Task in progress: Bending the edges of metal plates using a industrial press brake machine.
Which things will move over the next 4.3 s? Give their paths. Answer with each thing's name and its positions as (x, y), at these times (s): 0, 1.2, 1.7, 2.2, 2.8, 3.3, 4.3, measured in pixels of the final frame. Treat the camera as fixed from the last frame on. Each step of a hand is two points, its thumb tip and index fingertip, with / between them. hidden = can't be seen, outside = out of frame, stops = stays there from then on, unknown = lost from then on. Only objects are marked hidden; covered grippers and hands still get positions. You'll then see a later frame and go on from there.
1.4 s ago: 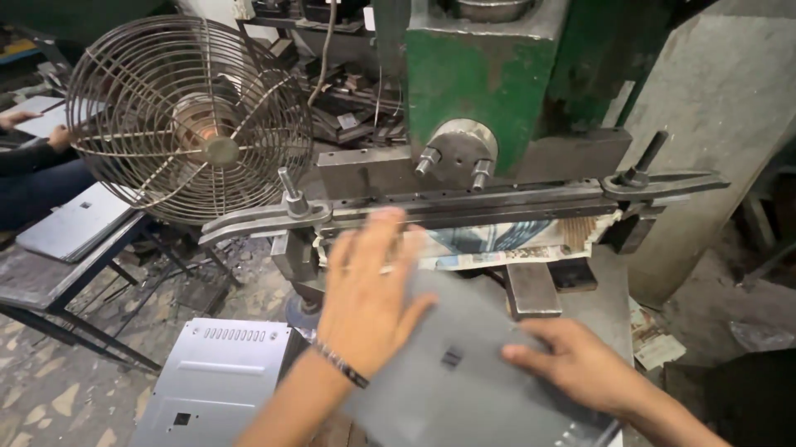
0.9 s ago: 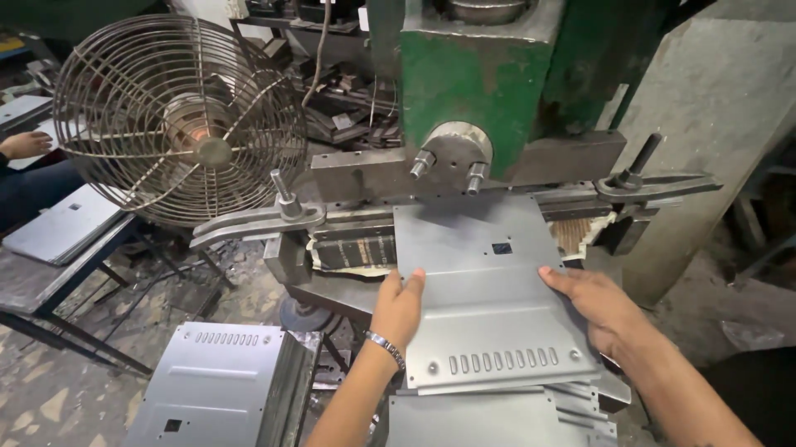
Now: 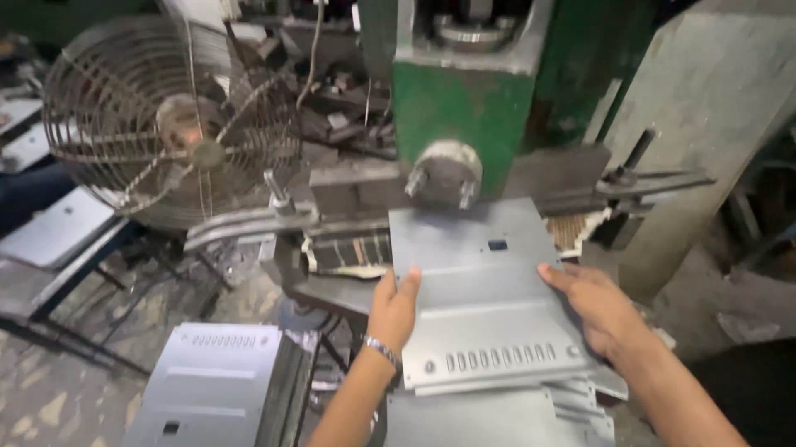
stack of bent metal plates: (498, 422) (491, 393) (515, 387) (601, 295) (581, 259) (589, 283) (576, 286)
left hand: (415, 270)/(420, 267) (429, 385)/(427, 375) (427, 383)/(418, 356) (491, 316)/(472, 268) (507, 286)/(466, 220) (504, 310)/(476, 263) (502, 297)/(486, 276)
right hand: (543, 269)/(533, 277) (559, 397)/(543, 392) unknown

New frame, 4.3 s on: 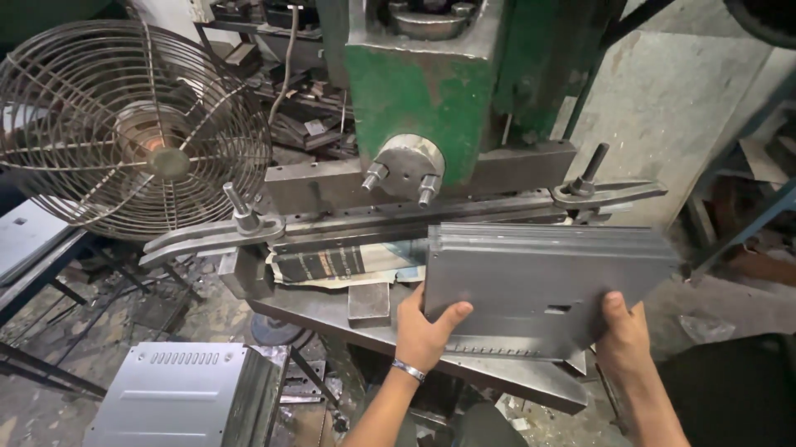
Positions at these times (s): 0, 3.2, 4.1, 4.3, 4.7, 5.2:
grey vented metal plate: (168, 407) outside outside outside (405, 329) (447, 315)
left hand: (469, 304)/(455, 284) outside outside outside (363, 350)/(379, 342) (401, 327)/(416, 333)

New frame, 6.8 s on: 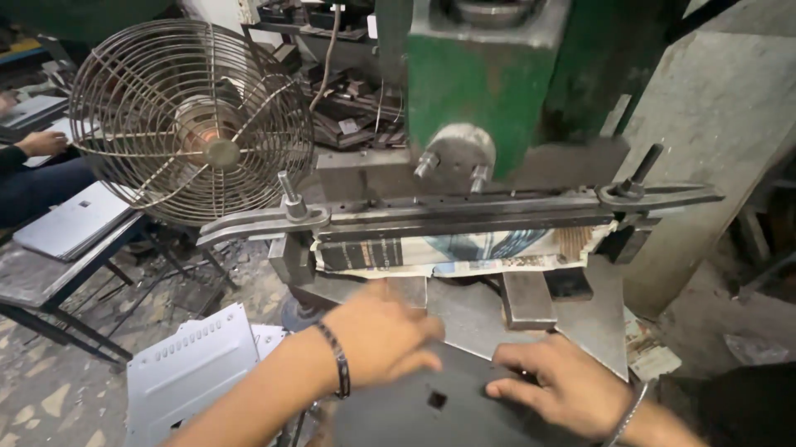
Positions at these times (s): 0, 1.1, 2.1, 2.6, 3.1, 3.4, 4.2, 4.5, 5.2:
grey vented metal plate: (448, 404) (492, 299) (475, 404) (484, 425) stops
grey vented metal plate: (199, 379) (199, 379) (199, 379) (181, 410) (227, 389) (465, 325) (498, 304) (501, 305) (467, 439)
left hand: (436, 387)/(425, 362) (417, 274)/(412, 284) (406, 416)/(409, 412) (169, 413)/(158, 396) outside/(189, 436) (408, 319)/(414, 311) (439, 294)/(449, 298) (440, 296)/(449, 299) (455, 427)/(453, 399)
right hand: (497, 394)/(499, 379) (552, 283)/(541, 289) unknown

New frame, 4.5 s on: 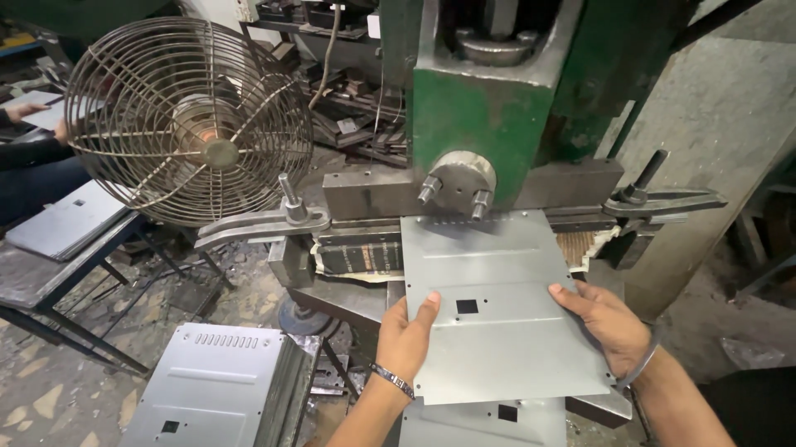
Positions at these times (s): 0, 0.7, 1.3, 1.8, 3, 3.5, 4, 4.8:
grey vented metal plate: (495, 304) (463, 439) (489, 318) (492, 299) (491, 421) stops
grey vented metal plate: (203, 392) (203, 392) (203, 392) (203, 392) (209, 386) (293, 368) (451, 334) (492, 303)
left hand: (434, 296)/(443, 298) (449, 425)/(448, 398) (419, 302)/(417, 297) (422, 278)/(428, 272) (207, 361)/(174, 361) unknown
right hand: (551, 291)/(540, 295) (490, 445)/(493, 399) (549, 300)/(530, 309) (547, 277)/(528, 292) (633, 393)/(620, 394) (579, 374)/(564, 375) (528, 350)/(529, 349) (552, 279)/(538, 290)

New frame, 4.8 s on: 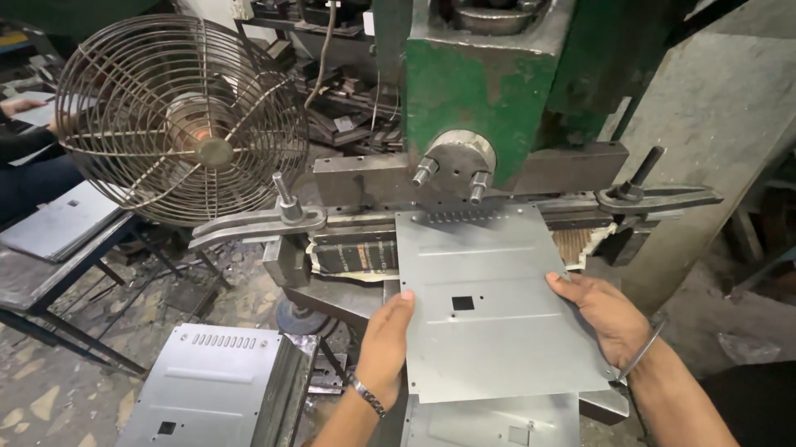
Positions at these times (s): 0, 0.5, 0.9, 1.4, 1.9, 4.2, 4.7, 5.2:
grey vented metal plate: (491, 300) (494, 306) (476, 323) (449, 394) (485, 300) (509, 408) stops
grey vented metal plate: (201, 392) (201, 392) (201, 392) (201, 392) (201, 392) (344, 354) (491, 297) (495, 299)
left hand: (406, 297)/(426, 297) (413, 296)/(422, 297) (395, 300)/(400, 308) (463, 356)/(446, 325) (413, 279)/(424, 279) unknown
right hand: (552, 278)/(538, 289) (550, 283)/(539, 290) (542, 322)/(554, 304) (498, 372)/(510, 372) (564, 293)/(549, 302) (495, 355)/(460, 366) (565, 289)/(552, 296) (566, 289)/(554, 298)

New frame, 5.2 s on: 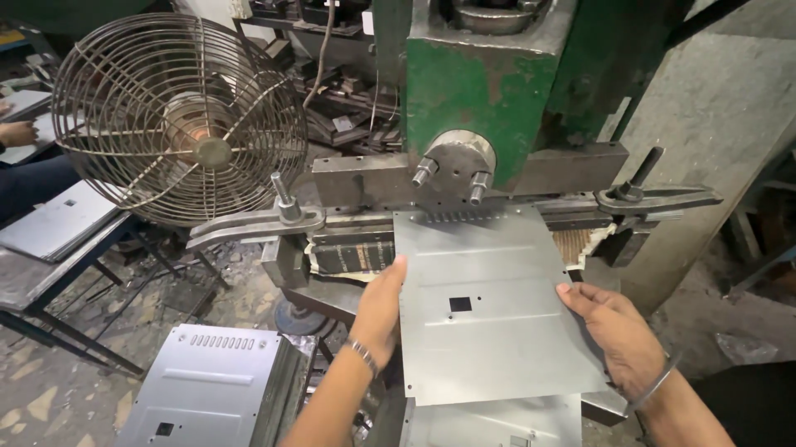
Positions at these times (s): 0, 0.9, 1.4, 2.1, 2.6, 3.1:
grey vented metal plate: (489, 302) (476, 307) (397, 373) (478, 295) stops
left hand: (400, 266)/(419, 274) (396, 269)/(402, 285) (490, 376)/(450, 343) (403, 264)/(402, 284) (405, 263)/(405, 282) (404, 263)/(407, 278)
right hand: (561, 289)/(549, 299) (552, 325)/(534, 317) (507, 411)/(502, 349) (551, 318)/(533, 323) stops

